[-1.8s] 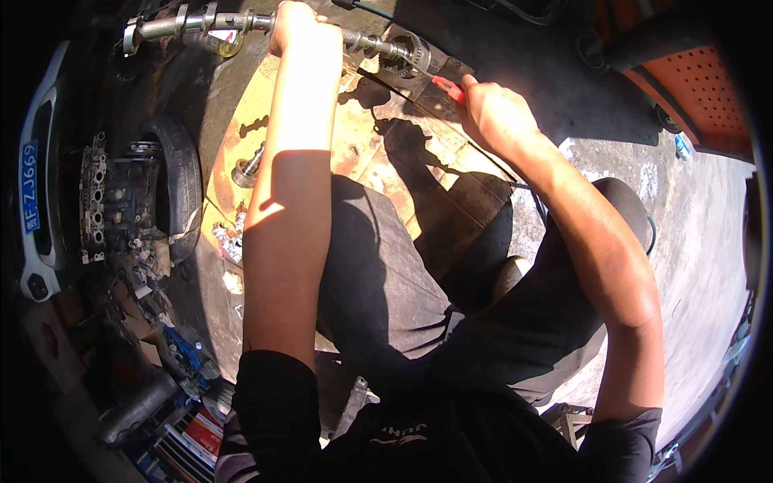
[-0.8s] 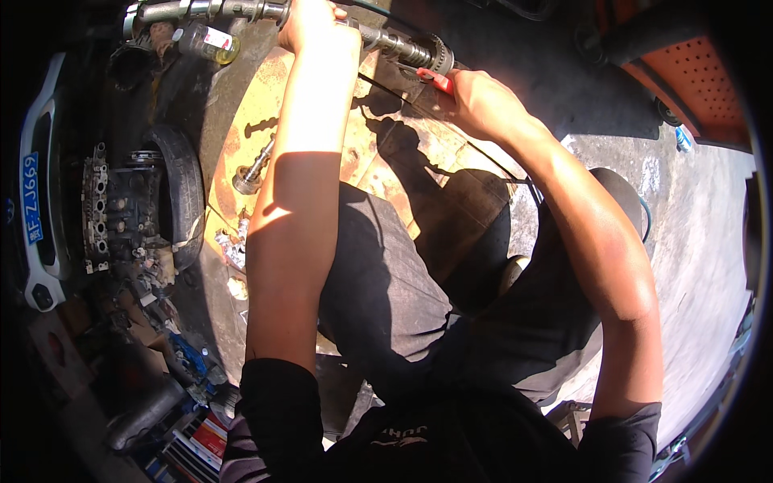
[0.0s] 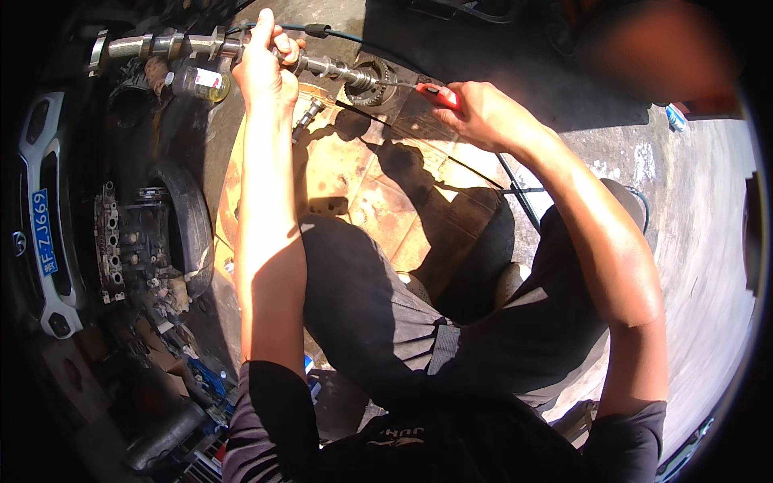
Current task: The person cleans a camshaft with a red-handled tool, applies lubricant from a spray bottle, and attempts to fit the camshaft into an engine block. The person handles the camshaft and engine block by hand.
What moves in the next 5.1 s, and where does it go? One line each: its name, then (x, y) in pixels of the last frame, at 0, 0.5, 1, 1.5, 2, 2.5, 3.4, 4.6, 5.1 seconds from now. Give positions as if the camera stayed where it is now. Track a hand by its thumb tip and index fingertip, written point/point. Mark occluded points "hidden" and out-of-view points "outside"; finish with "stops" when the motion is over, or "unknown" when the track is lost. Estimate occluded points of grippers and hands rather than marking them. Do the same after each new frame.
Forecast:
red-handled air blow gun: (442, 95) (455, 92) (453, 90) (458, 87) (464, 86) (469, 92) (456, 97) (446, 97) (439, 99)
left hand: (264, 14)/(274, 33) (249, 20)/(266, 38) (251, 21)/(270, 42) (250, 25)/(265, 48) (251, 22)/(268, 48) (270, 13)/(285, 41) (278, 16)/(288, 39) (264, 13)/(275, 37) (266, 15)/(275, 32)
right hand: (437, 115)/(451, 109) (445, 110)/(461, 111) (447, 108)/(464, 105) (443, 107)/(464, 119) (450, 105)/(472, 119) (456, 113)/(474, 123) (446, 115)/(465, 124) (436, 114)/(457, 122) (430, 116)/(449, 116)

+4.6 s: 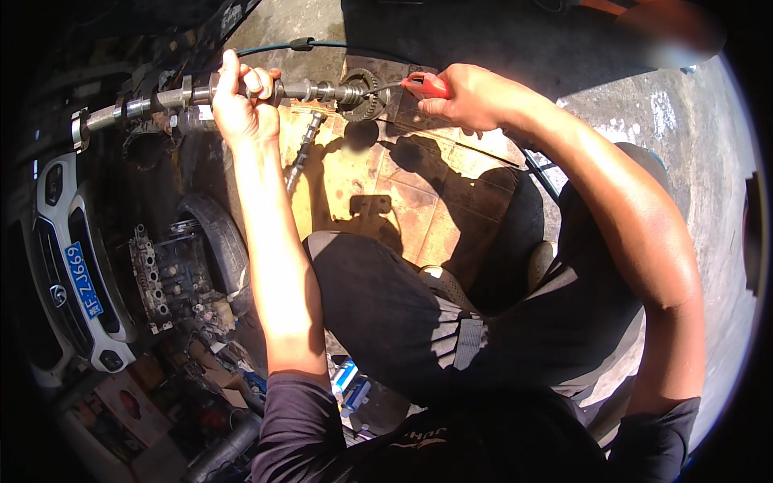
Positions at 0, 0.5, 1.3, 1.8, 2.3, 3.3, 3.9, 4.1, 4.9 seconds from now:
metal camshaft with timing gear: (230, 92) (228, 92) (230, 92) (291, 90) (335, 65) stops
red-handled air blow gun: (429, 86) (422, 90) (425, 90) (439, 123) (441, 117) (456, 115) (453, 109) (450, 110) (447, 113)
left hand: (224, 56)/(242, 75) (228, 56)/(242, 69) (225, 56)/(237, 67) (295, 64)/(298, 76) (351, 59)/(347, 61) (340, 53)/(332, 61) (342, 52)/(333, 59) (343, 52)/(334, 59) (344, 47)/(336, 53)
right hand: (421, 107)/(448, 109) (415, 110)/(437, 104) (422, 108)/(441, 102) (444, 134)/(465, 132) (448, 131)/(464, 127) (455, 129)/(466, 124) (448, 123)/(467, 122) stops

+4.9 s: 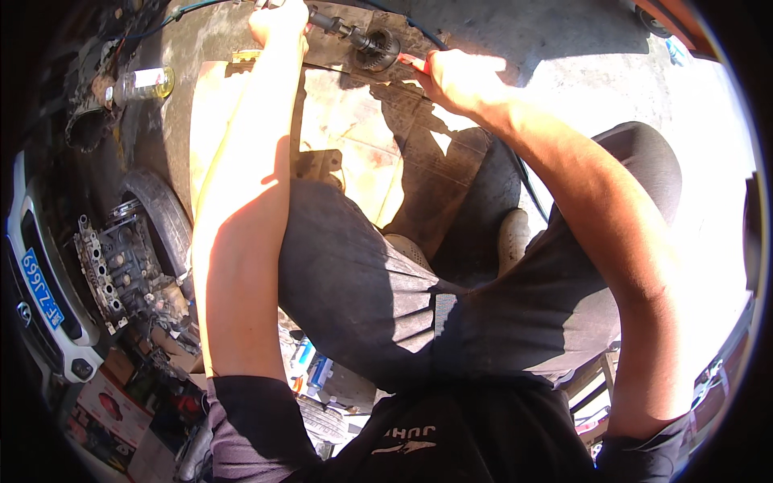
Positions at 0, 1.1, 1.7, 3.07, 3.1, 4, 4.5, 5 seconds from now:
metal camshaft with timing gear: (287, 11) (285, 9) (278, 11) (269, 24) (271, 22) (266, 11) (279, 3) (271, 14)
red-handled air blow gun: (417, 63) (420, 55) (418, 52) (408, 49) (410, 49) (406, 52) (430, 44) (428, 45)
left hand: outside outside (289, 1)/outside (272, 11)/(275, 14) (274, 10)/(277, 14) outside outside outside/(287, 2)
right hand: (416, 74)/(437, 77) (419, 67)/(440, 71) (410, 68)/(435, 74) (404, 64)/(422, 68) (406, 64)/(424, 67) (425, 62)/(443, 67) (430, 55)/(451, 60) (433, 55)/(455, 61)

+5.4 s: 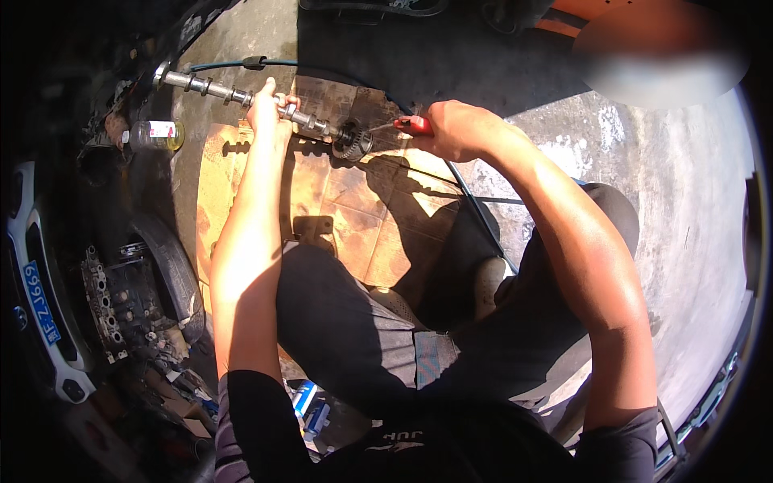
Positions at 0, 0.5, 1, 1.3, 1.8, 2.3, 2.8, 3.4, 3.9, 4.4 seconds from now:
metal camshaft with timing gear: (266, 105) (207, 127) (195, 136) (174, 150) (233, 105) (172, 381) hidden hidden hidden (108, 450)
red-handled air blow gun: (414, 124) (387, 123) (380, 115) (391, 111) (414, 133) (414, 133) hidden hidden hidden hidden
left hand: (266, 79)/(269, 93) (208, 105)/(209, 105) (193, 129)/(191, 121) (187, 132)/(184, 131) (244, 118)/(262, 124) (160, 371)/(161, 375) unknown
right hand: (413, 145)/(438, 141) (390, 142)/(415, 134) (386, 135)/(403, 127) (395, 127)/(414, 121) (335, 48)/(321, 84) (444, 366)/(380, 297) unknown

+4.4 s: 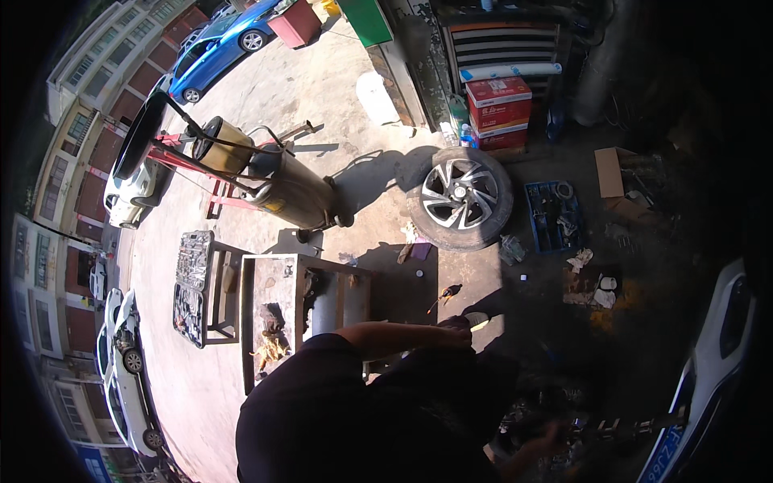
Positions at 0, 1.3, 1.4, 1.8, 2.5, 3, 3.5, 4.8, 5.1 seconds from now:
metal camshaft with timing gear: (580, 429) (664, 412) (667, 403) (658, 379) (585, 403) (539, 392) (477, 354) (452, 382) (450, 382)
orange pump oil can: (451, 292) (451, 292) (451, 292) (451, 292) (451, 292) (451, 292) (451, 292) (487, 348) (488, 349)
left hand: (477, 343)/(479, 335) (649, 406)/(653, 400) (653, 395)/(658, 391) (656, 360)/(659, 360) (585, 385)/(588, 381) (542, 386)/(546, 377) (473, 363)/(479, 351) (448, 384)/(452, 375) (446, 385)/(452, 374)
right hand: (538, 410)/(546, 410) (577, 361)/(560, 364) (561, 318)/(549, 311) (572, 291)/(577, 277) (581, 274)/(563, 278) (560, 277)/(564, 268) (473, 276)/(462, 270) (493, 350)/(482, 354) (493, 351)/(481, 355)

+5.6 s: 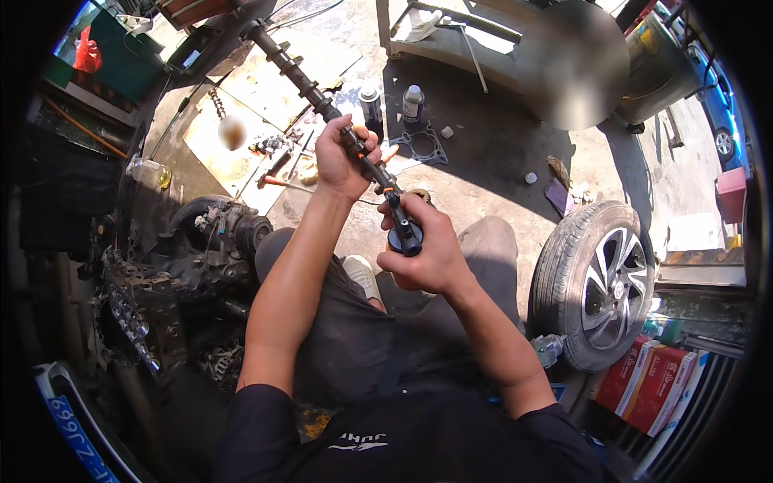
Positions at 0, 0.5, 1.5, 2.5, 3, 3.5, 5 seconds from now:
metal camshaft with timing gear: (337, 122) (319, 121) (334, 140) (371, 122) (358, 120) (378, 120) (434, 117)
orange pump oil can: (405, 238) (395, 224) (398, 240) (445, 247) (455, 250) (483, 243) (474, 241)
left hand: (343, 114)/(357, 132) (339, 112)/(343, 135) (326, 108)/(340, 127) (359, 95)/(378, 117) (356, 93)/(364, 119) (395, 109)/(405, 112) (460, 120)/(457, 119)
right hand: (387, 252)/(387, 212) (378, 241)/(376, 198) (380, 254)/(386, 203) (423, 256)/(431, 218) (435, 258)/(445, 215) (499, 253)/(502, 195) (454, 241)/(467, 218)

